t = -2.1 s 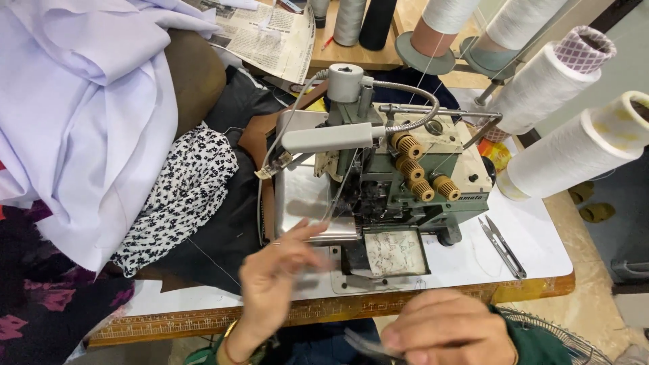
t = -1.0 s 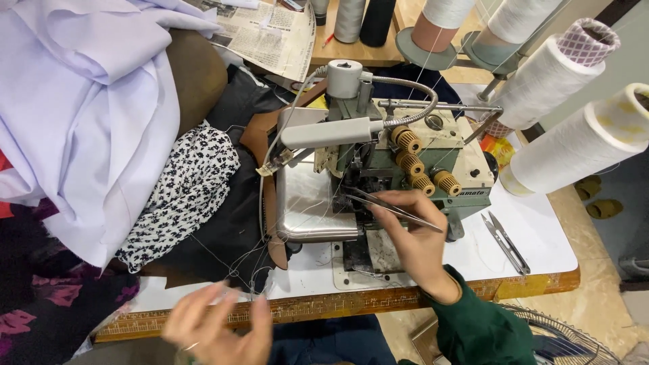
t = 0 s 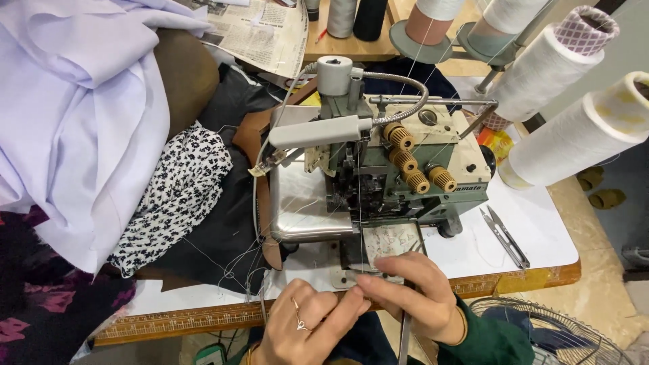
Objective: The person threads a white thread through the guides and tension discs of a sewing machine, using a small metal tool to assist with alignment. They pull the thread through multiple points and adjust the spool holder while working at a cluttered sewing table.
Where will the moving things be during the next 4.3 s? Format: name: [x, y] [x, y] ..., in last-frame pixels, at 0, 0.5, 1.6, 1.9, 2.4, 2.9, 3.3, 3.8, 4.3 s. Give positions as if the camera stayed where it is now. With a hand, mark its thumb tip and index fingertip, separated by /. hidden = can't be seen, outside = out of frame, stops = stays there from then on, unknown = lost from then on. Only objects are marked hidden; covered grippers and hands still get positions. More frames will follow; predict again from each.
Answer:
metal tweezers: [408, 309] [428, 320] [442, 298] [413, 284] [431, 282] [427, 268] [411, 253] [415, 266] [413, 268]
white thread: [361, 238] [366, 228] [352, 219] [340, 208] [338, 200] [341, 200] [345, 202] [355, 209] [351, 208]
left hand: [365, 303]/[358, 291] [389, 314]/[390, 310] [382, 277]/[386, 264] [386, 258]/[368, 260] [320, 213]/[324, 256] [324, 208]/[325, 249] [328, 211]/[330, 253] [343, 245]/[342, 216] [334, 233]/[343, 222]
right hand: [369, 292]/[367, 274] [391, 315]/[395, 305] [391, 271]/[391, 272] [390, 261]/[390, 262] [468, 289]/[392, 275] [392, 263]/[387, 258] [377, 257]/[385, 243] [388, 260]/[399, 254] [384, 273]/[409, 256]

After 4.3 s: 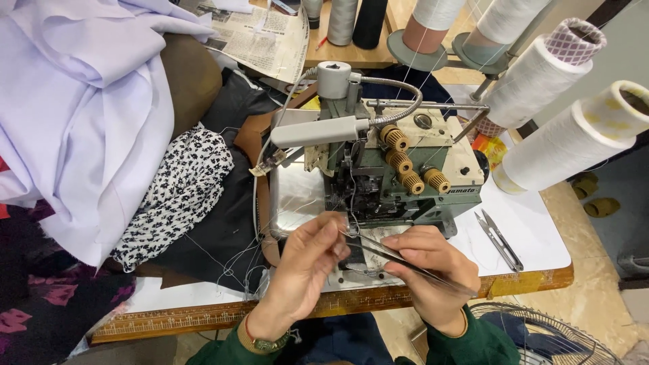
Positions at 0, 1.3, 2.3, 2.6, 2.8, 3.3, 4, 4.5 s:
metal tweezers: [411, 264] [417, 259] [415, 250] [413, 250] [409, 235] [407, 249] [408, 245] [449, 212]
white thread: [352, 206] [355, 206] [350, 202] [349, 201] [353, 201] [360, 188] [363, 186] [370, 178]
left hand: [335, 230]/[344, 220] [343, 227]/[349, 229] [340, 223]/[346, 231] [334, 234]/[335, 236] [326, 228]/[330, 231] [334, 220]/[337, 227] [336, 219]/[339, 227] [328, 219]/[337, 207]
right hand: [383, 269]/[407, 252] [399, 262]/[412, 253] [397, 254]/[413, 241] [386, 250]/[397, 246] [386, 233]/[395, 234] [387, 252]/[400, 244] [392, 250]/[403, 242] [418, 207]/[425, 204]

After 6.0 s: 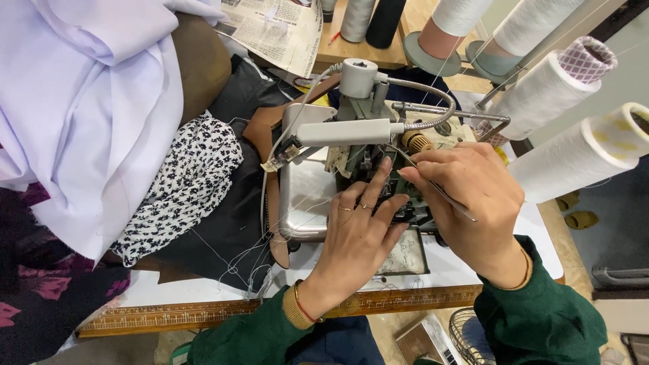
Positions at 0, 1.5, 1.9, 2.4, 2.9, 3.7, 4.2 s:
metal tweezers: [431, 182] [427, 203] [424, 186] [433, 210] [419, 297] [422, 216] [417, 210]
white thread: [379, 152] [375, 160] [373, 155] [377, 163] [371, 197] [380, 174] [377, 172]
left hand: [403, 224]/[404, 197] [404, 216]/[401, 190] [396, 217]/[394, 199] [391, 234]/[394, 213] [378, 222]/[368, 186] [350, 207]/[373, 188] [352, 202]/[372, 191]
right hand: [405, 168]/[418, 177] [408, 184]/[419, 188] [408, 161]/[424, 172] [422, 187]/[431, 201] [397, 285]/[412, 293] [408, 206]/[416, 209] [401, 192]/[408, 201]

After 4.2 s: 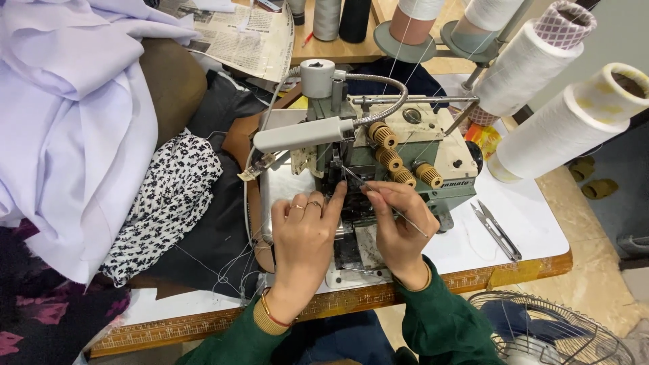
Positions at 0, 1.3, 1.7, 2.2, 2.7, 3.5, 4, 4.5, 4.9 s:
metal tweezers: [385, 202] [377, 207] [370, 210] [385, 202] [387, 212] [380, 216] [387, 184] [368, 147] [365, 150]
white thread: [342, 168] [331, 176] [331, 176] [330, 177] [323, 186] [325, 181] [324, 179] [324, 170] [327, 168]
left hand: [325, 201]/[344, 188] [307, 205]/[318, 179] [307, 202]/[319, 181] [307, 203]/[316, 179] [309, 220]/[309, 202] [309, 200]/[317, 181] [310, 204]/[318, 175] [302, 203]/[318, 172] [302, 202]/[320, 173]
right hand: [368, 186]/[376, 194] [366, 201]/[373, 207] [361, 204]/[371, 212] [373, 194]/[378, 203] [379, 205]/[387, 209] [360, 204]/[371, 204] [365, 186]/[373, 175] [346, 155]/[345, 152] [341, 154]/[339, 154]

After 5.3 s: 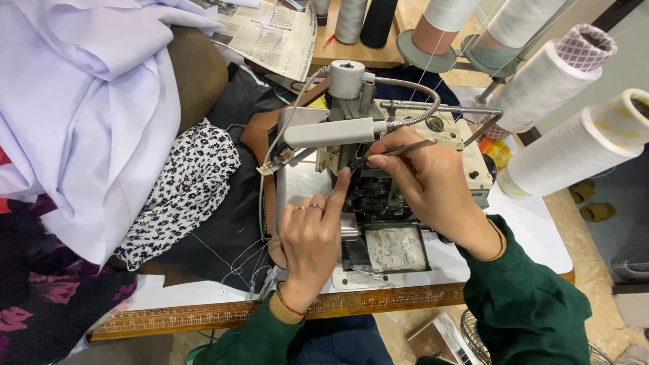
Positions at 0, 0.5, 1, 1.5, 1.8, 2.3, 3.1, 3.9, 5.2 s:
metal tweezers: [396, 151] [397, 151] [513, 259] [492, 281] [501, 162] [508, 183] [504, 151] [509, 185] [522, 286]
white thread: [354, 166] [355, 167] [349, 204] [316, 231] [290, 229] [329, 197] [327, 194] [343, 184] [297, 210]
left hand: [322, 197]/[349, 170] [337, 202]/[353, 175] [337, 255]/[341, 231] [293, 314]/[299, 290] [243, 300]/[223, 284] [348, 260]/[328, 214] [322, 248]/[316, 223] [334, 201]/[328, 197] [234, 257]/[252, 254]
right hand: [375, 155]/[372, 153] [373, 153]/[369, 152] [488, 248]/[475, 242] [477, 267]/[482, 254] [488, 152]/[493, 182] [500, 176]/[489, 185] [486, 143]/[477, 147] [498, 171]/[481, 182] [515, 267]/[494, 252]

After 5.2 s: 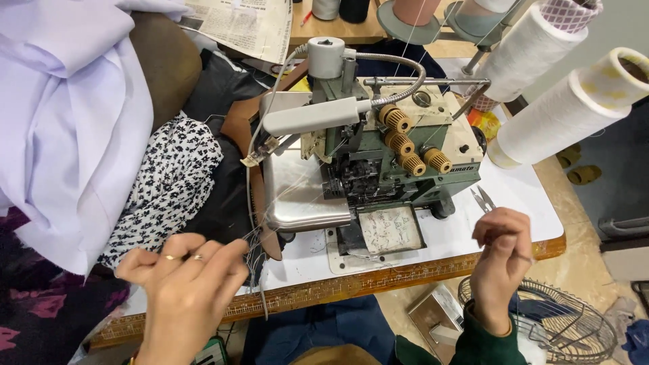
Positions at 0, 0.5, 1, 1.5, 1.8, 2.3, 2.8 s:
metal tweezers: [515, 253] [366, 283] [325, 293] [322, 327] [323, 323] [325, 323] [315, 334]
white thread: [284, 198] [281, 200] [281, 203] [326, 241] [326, 240] [324, 222] [325, 207]
left hand: [222, 252]/[241, 247] [164, 356]/[167, 361] [217, 279]/[242, 262] [333, 177]/[328, 176] [329, 166]/[318, 175] [249, 200]/[245, 210] [343, 235]/[313, 231]
right hand: [508, 236]/[486, 222] [343, 261]/[345, 233] [312, 244]/[305, 245] [292, 288]/[299, 284] [292, 284]/[299, 283] [298, 284]/[297, 279] [285, 296]/[286, 292]

